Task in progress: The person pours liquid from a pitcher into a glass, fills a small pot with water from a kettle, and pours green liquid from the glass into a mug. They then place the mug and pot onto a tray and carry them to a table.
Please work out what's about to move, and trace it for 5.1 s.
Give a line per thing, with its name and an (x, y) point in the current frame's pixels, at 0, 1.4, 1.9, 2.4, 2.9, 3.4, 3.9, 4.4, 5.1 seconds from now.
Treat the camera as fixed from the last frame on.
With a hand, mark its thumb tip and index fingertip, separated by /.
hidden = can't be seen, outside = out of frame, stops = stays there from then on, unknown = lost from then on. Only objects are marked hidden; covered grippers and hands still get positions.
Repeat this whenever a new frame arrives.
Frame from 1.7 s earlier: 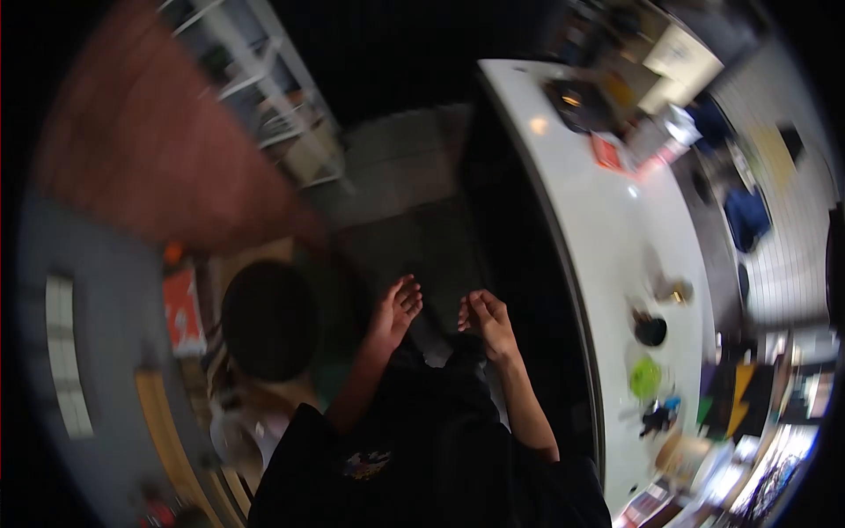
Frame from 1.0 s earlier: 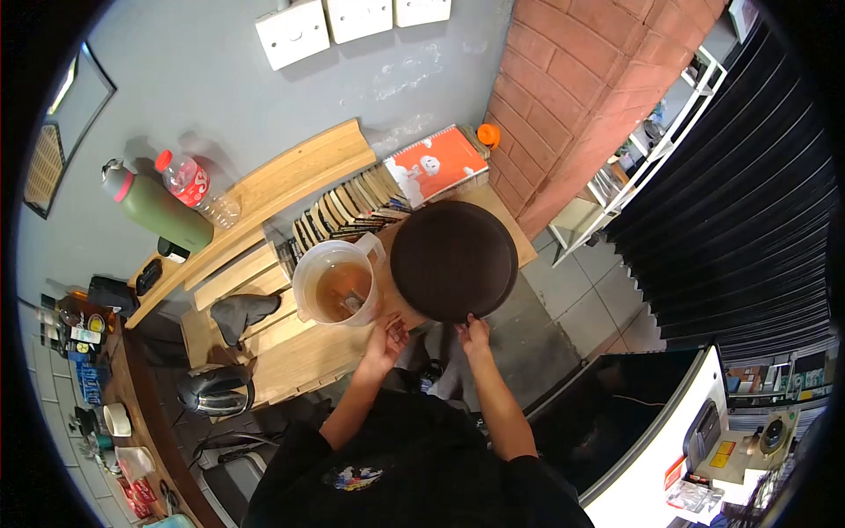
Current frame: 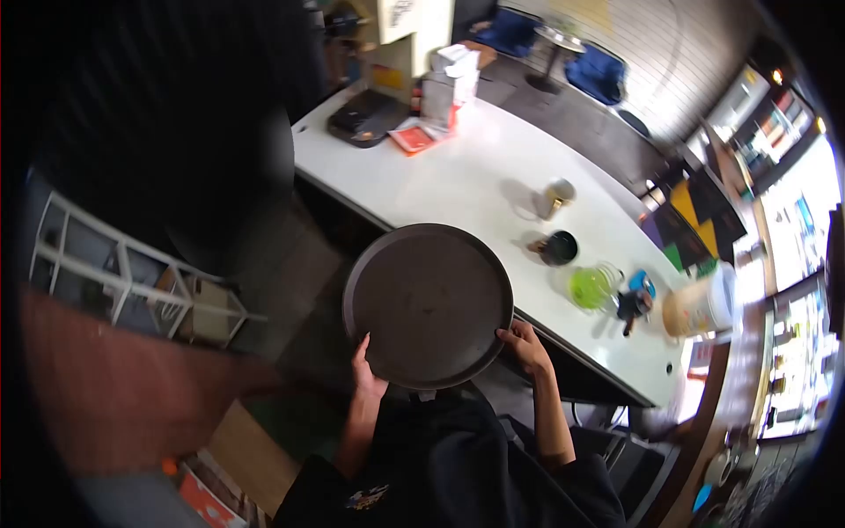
round dark brown tray: (428, 306) (471, 276) (466, 273) (429, 253) (443, 249) (465, 244) (465, 243) (469, 239) (466, 236)
small dark green cup: (558, 248) (555, 244) (510, 238) (436, 244) (448, 244) (464, 238) (467, 239) (473, 235) (474, 235)
black gooseneck kettle: (632, 305) (632, 305) (632, 305) (632, 305) (632, 305) (632, 305) (635, 303) (641, 234) (542, 193)
left hand: (367, 336)/(383, 326) (398, 301)/(417, 293) (398, 304)/(415, 297) (372, 308)/(389, 298) (387, 294)/(401, 286) (401, 279)/(415, 273) (408, 279)/(422, 278) (416, 279)/(426, 275) (409, 281)/(420, 272)
right hand: (497, 332)/(490, 328) (548, 263)/(559, 230) (511, 260)/(512, 216) (448, 265)/(432, 219) (547, 223)/(554, 195) (629, 317)/(655, 299) (635, 322)/(660, 299) (646, 264)/(665, 224) (559, 223)/(551, 176)

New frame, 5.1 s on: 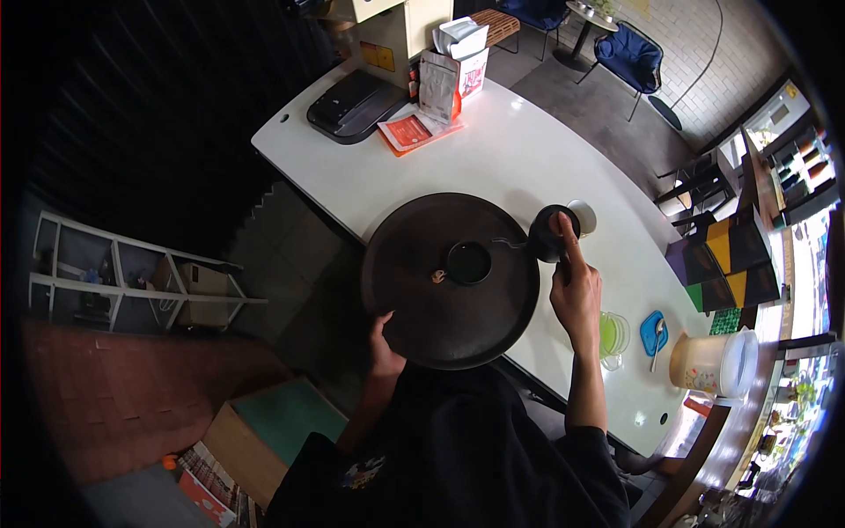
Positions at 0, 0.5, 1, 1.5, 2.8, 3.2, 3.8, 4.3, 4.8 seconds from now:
black gooseneck kettle: (553, 232) (565, 216) (576, 209) (579, 212) (570, 231) (567, 236) (554, 249) (657, 299) (644, 368)
right hand: (568, 276)/(567, 216) (584, 259)/(577, 199) (595, 260)/(589, 193) (598, 264)/(591, 196) (584, 274)/(580, 217) (579, 278)/(576, 221) (564, 285)/(578, 232) (654, 332)/(686, 297) (637, 384)/(668, 368)

